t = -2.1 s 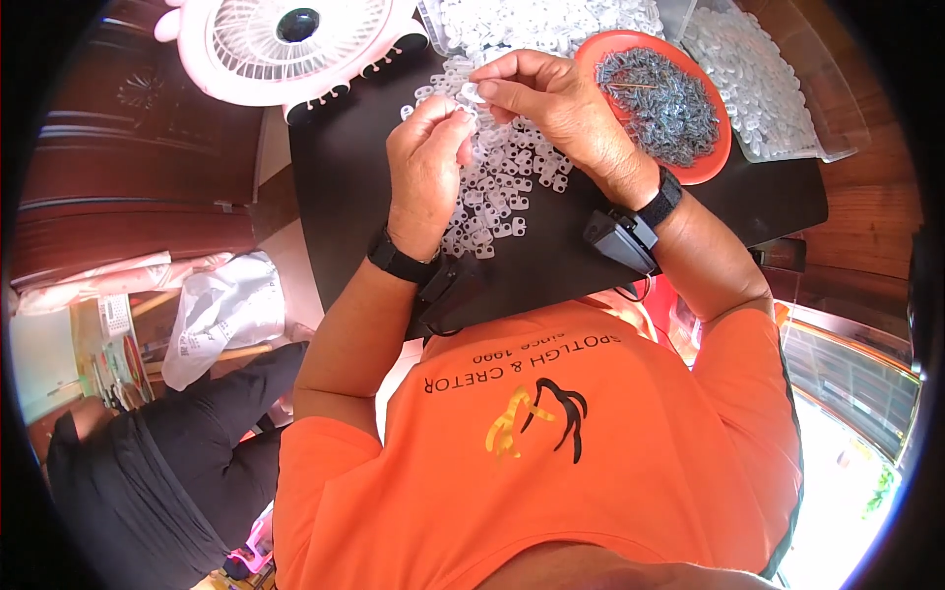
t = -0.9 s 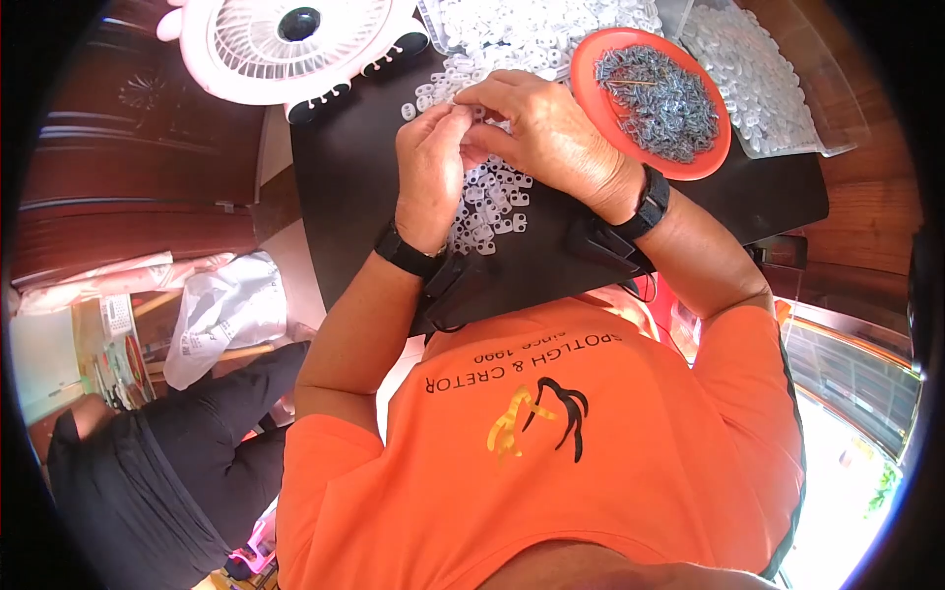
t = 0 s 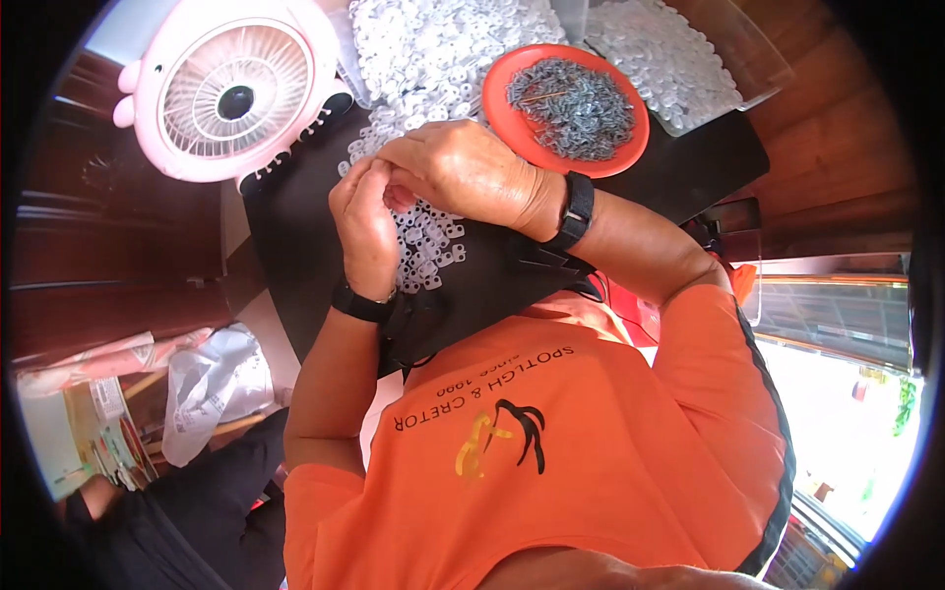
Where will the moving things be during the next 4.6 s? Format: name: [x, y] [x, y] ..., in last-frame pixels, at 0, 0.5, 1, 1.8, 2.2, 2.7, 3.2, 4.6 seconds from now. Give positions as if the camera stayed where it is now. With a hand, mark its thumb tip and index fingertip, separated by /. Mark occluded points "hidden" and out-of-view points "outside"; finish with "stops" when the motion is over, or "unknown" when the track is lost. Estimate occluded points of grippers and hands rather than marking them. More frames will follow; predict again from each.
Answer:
white plastic plate with holes: hidden hidden [470, 193] [396, 152] [390, 157] [403, 155] [414, 157] [397, 153]
left hand: [378, 162]/[405, 171] [347, 147]/[360, 145] [346, 145]/[357, 143] [395, 154]/[412, 162] [394, 153]/[413, 160] [410, 156]/[416, 182] [415, 162]/[426, 183] [400, 159]/[412, 173]
right hand: [406, 175]/[401, 164] outside [467, 203]/[461, 192] [421, 154]/[417, 148] [416, 159]/[410, 146] [510, 76]/[525, 75] [525, 69]/[537, 71] [524, 52]/[537, 63]

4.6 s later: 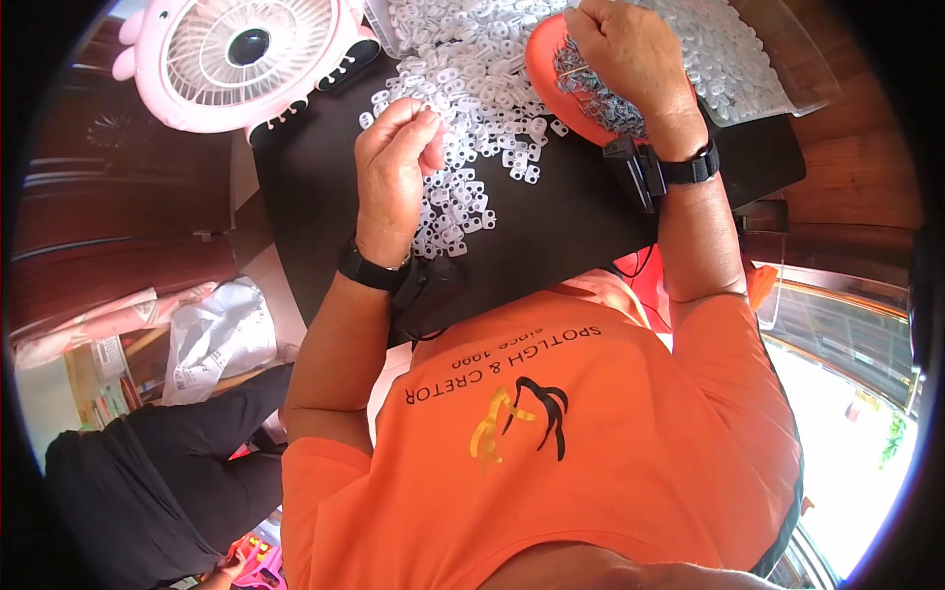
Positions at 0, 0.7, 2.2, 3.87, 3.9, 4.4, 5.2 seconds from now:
white plastic plate with holes: [428, 106] [444, 110] hidden [420, 137] stops
left hand: [431, 113]/[443, 130] [444, 116]/[451, 122] [587, 30]/[587, 46] [417, 138]/[432, 158] [417, 137]/[433, 158] [420, 143]/[433, 157] [425, 151]/[435, 164]
right hand: [578, 15]/[589, 29] [483, 77]/[476, 94] [624, 49]/[627, 45] [441, 129]/[439, 127] [441, 128]/[438, 127] [439, 126]/[436, 125] [438, 135]/[441, 133]

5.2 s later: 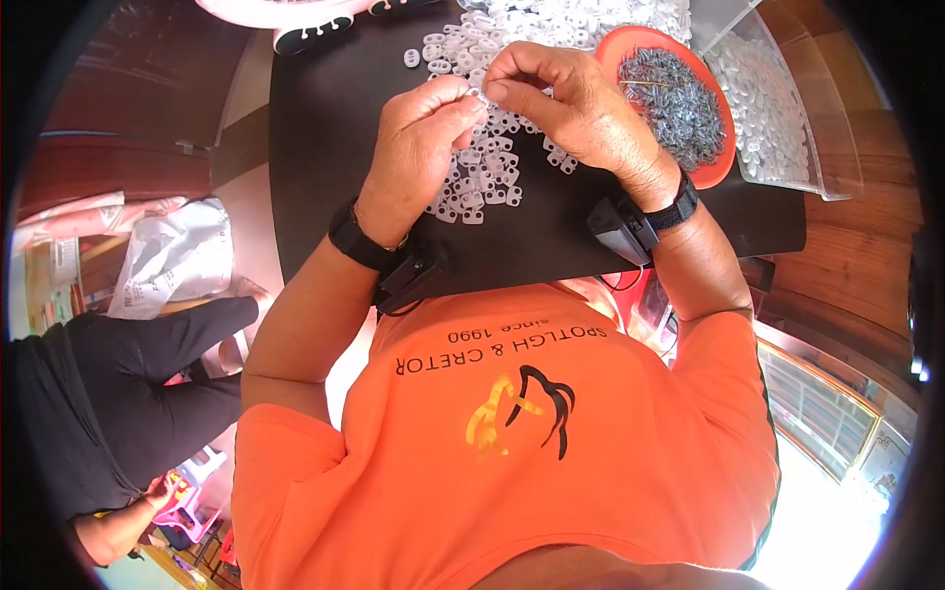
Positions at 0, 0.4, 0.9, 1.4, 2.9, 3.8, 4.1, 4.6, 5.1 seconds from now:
white plastic plate with holes: [478, 94] [485, 97] [377, 54] [364, 52] [456, 80] [460, 87] [459, 87] hidden hidden
small metal pin: [483, 90] [488, 94] [380, 43] [364, 42] hidden hidden hidden hidden hidden
white oval plastic cap: hidden hidden hidden hidden [476, 66] [480, 69] [471, 73] [460, 80] [461, 87]
left hand: [478, 105]/[481, 121] [479, 98]/[490, 121] [381, 56]/[400, 65] [363, 53]/[375, 50] [456, 86]/[463, 106] [460, 93]/[463, 115] [459, 94]/[465, 114] [455, 90]/[469, 106] [449, 86]/[470, 104]
right hand: [497, 93]/[498, 93] [498, 91]/[495, 93] [519, 80]/[496, 60] [514, 90]/[497, 80] [492, 62]/[473, 52] [494, 66]/[479, 56] [488, 73]/[474, 62] [469, 103]/[462, 79] [463, 116]/[456, 75]

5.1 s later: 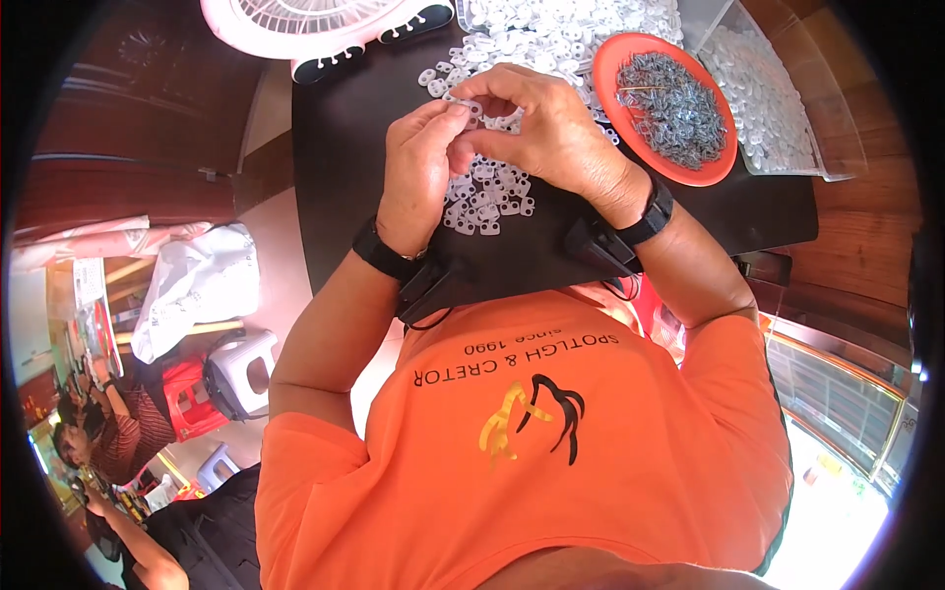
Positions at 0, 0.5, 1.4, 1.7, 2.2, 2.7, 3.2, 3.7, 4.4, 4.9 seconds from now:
left hand: [457, 107]/[478, 123] [449, 108]/[476, 123] [419, 98]/[450, 118] [411, 90]/[444, 108] [409, 86]/[439, 103] [391, 81]/[418, 92] [394, 79]/[421, 93] unknown
right hand: [472, 134]/[462, 96] [472, 132]/[465, 107] [691, 6]/outside [789, 23]/[795, 13] [632, 71]/[633, 66] [485, 94]/[473, 95] [495, 84]/[487, 87] [500, 75]/[496, 70] [457, 118]/[450, 115] [454, 80]/[452, 75]

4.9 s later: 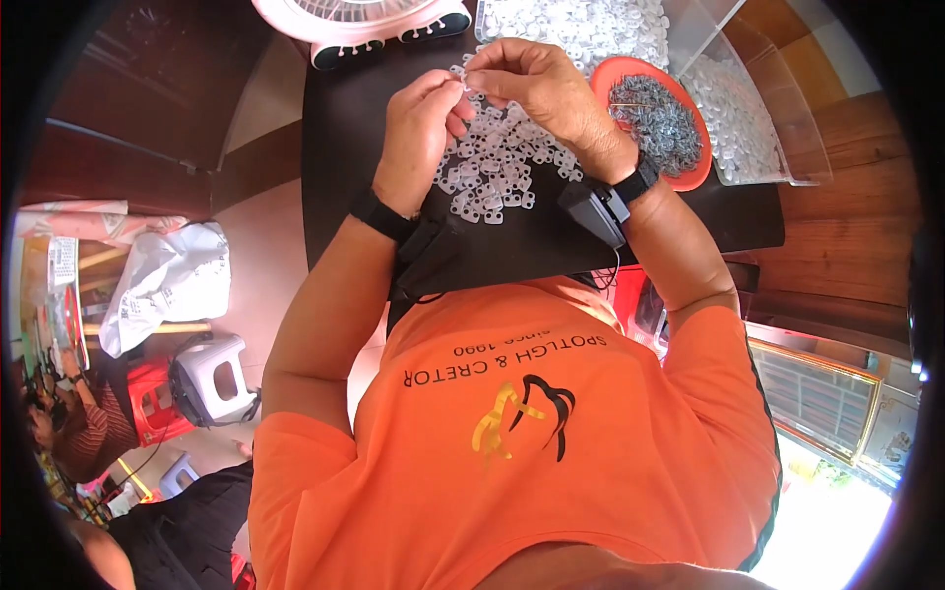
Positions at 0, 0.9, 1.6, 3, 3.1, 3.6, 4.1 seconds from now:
white plastic plate with holes: [461, 80] [464, 85] [462, 88] [466, 97] [463, 92] [466, 94] [472, 96]
left hand: [457, 82]/[474, 95] [467, 91]/[469, 101] [468, 99]/[465, 106] [457, 94]/[463, 113] [457, 93]/[462, 110] [467, 98]/[469, 114] [471, 98]/[475, 120]
right hand: [474, 79]/[470, 76] [479, 94]/[474, 93] [480, 95]/[477, 97] [481, 98]/[469, 89] [483, 96]/[471, 86] [481, 89]/[473, 89] [485, 82]/[489, 98]

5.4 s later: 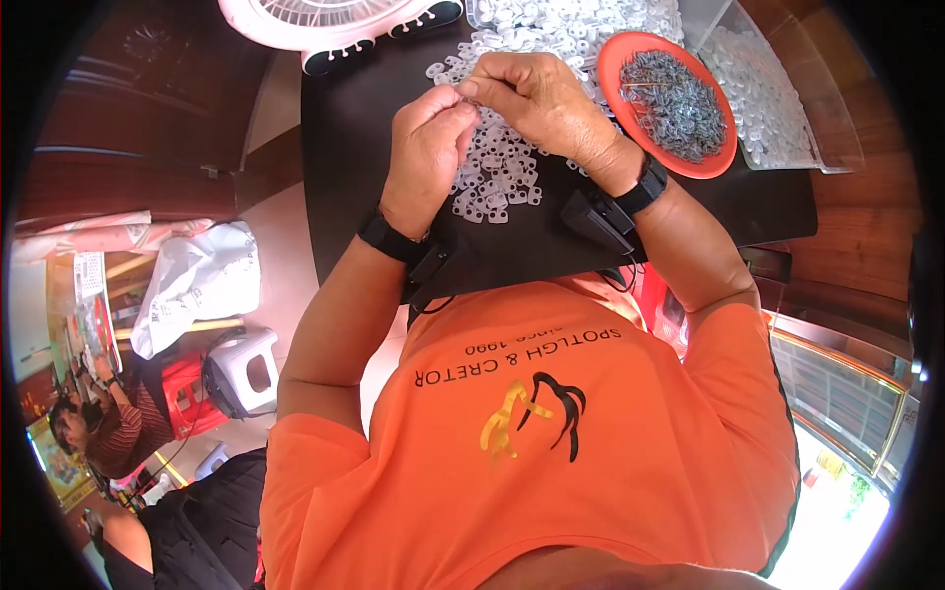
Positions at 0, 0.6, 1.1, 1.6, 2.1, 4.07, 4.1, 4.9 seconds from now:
white plastic plate with holes: [464, 97] [441, 78] [429, 73] [446, 77] [450, 79] [465, 99] stops
small metal pin: hidden hidden [433, 64] [449, 70] [450, 73] hidden hidden hidden
white oval plastic cap: hidden hidden [510, 102] [506, 87] [481, 75] [479, 82] stops
left hand: [468, 107]/[476, 126] [440, 82]/[451, 99] [430, 76]/[443, 90] [446, 80]/[457, 100] [443, 80]/[464, 98] [463, 101]/[467, 125] stops
right hand: [471, 87]/[478, 89] [547, 44]/[549, 38] [521, 98]/[515, 91] [513, 94]/[510, 80] [493, 85]/[474, 66] [491, 80]/[474, 76] stops

